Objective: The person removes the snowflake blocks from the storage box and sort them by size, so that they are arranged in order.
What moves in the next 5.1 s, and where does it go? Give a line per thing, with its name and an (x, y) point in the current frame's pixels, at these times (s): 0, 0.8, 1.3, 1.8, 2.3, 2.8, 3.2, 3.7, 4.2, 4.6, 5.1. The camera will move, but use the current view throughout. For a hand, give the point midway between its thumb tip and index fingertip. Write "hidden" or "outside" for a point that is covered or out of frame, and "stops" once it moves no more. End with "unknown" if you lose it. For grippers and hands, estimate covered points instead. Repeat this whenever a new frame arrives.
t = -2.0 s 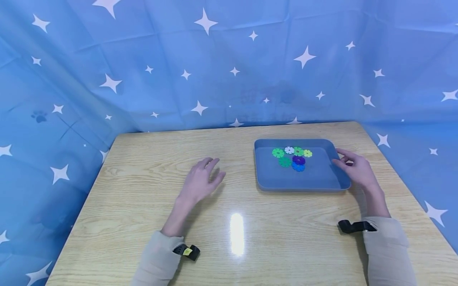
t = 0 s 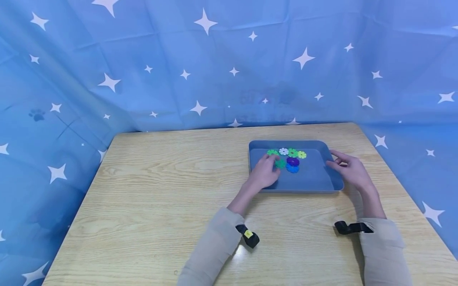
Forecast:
dark green snowflake block: (281, 164) (281, 164) (280, 168) (274, 164) (259, 155) (238, 155) (237, 158) stops
left hand: (286, 164) (286, 163) (285, 166) (279, 160) (262, 152) (243, 152) (242, 154) (243, 155) (241, 153) (243, 151) (257, 149)

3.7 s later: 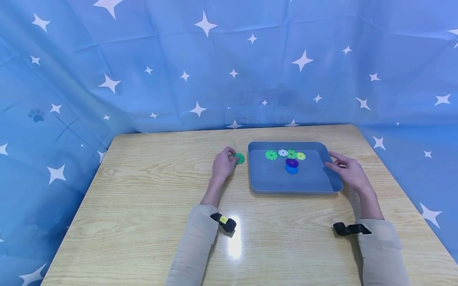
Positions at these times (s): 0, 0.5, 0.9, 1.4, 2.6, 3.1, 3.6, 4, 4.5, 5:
light green snowflake block: (271, 155) (271, 155) (271, 155) (271, 155) (273, 155) (275, 162) (276, 163) (277, 160) (269, 155) (248, 153)
left hand: (242, 156) (241, 154) (243, 152) (257, 150) (281, 156) (282, 159) (282, 162) (281, 156) (274, 151) (252, 149)

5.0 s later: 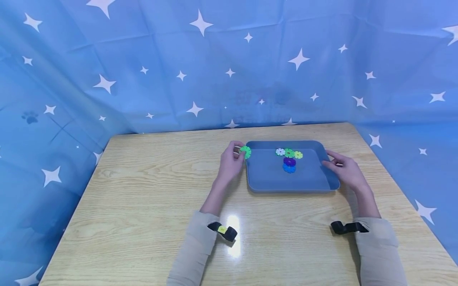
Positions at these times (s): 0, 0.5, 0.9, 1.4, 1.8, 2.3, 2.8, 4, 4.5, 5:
light green snowflake block: (245, 153) (231, 153) (223, 157) stops
left hand: (250, 149) (236, 151) (229, 154) (228, 156) (228, 157) (228, 155) (239, 152) (284, 165) (295, 167) (294, 169)

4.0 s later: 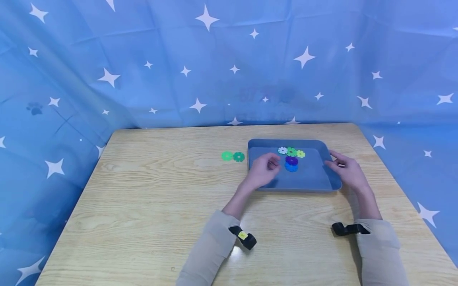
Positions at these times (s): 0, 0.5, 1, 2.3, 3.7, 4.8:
blue snowflake block: (291, 167) (291, 167) (289, 169) (278, 166) (214, 156) (216, 156)
left hand: (286, 164) (297, 166) (296, 168) (285, 162) (220, 152) (219, 152)

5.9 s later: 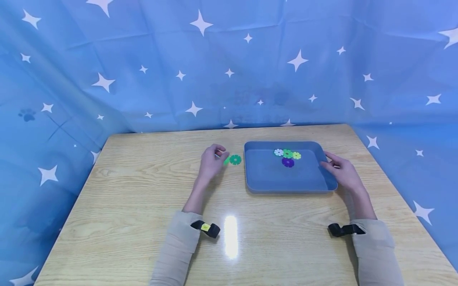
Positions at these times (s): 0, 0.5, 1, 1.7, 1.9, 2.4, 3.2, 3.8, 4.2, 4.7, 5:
purple snowflake block: (288, 162) (288, 162) (288, 162) (288, 162) (289, 163) (286, 166) (286, 168) (283, 165) (277, 163) (261, 160) (242, 153)
left hand: (232, 152) (257, 156) (279, 162) (294, 162) (293, 163) (292, 166) (292, 170) (289, 165) (283, 164) (267, 160) (248, 153)

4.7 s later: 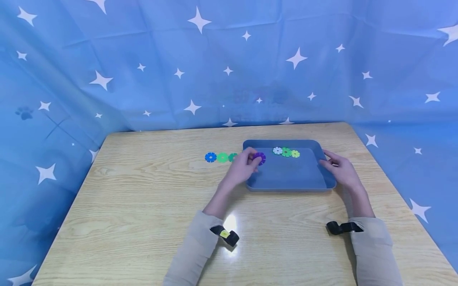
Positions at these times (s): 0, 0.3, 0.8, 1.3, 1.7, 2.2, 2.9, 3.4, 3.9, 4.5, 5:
purple snowflake block: (260, 158) (241, 152) (211, 152) (196, 156) (197, 156) (200, 157) stops
left hand: (266, 158) (246, 151) (215, 150) (202, 154) (201, 153) (204, 155) (204, 156) (212, 154) (238, 155) (270, 160) (286, 162)

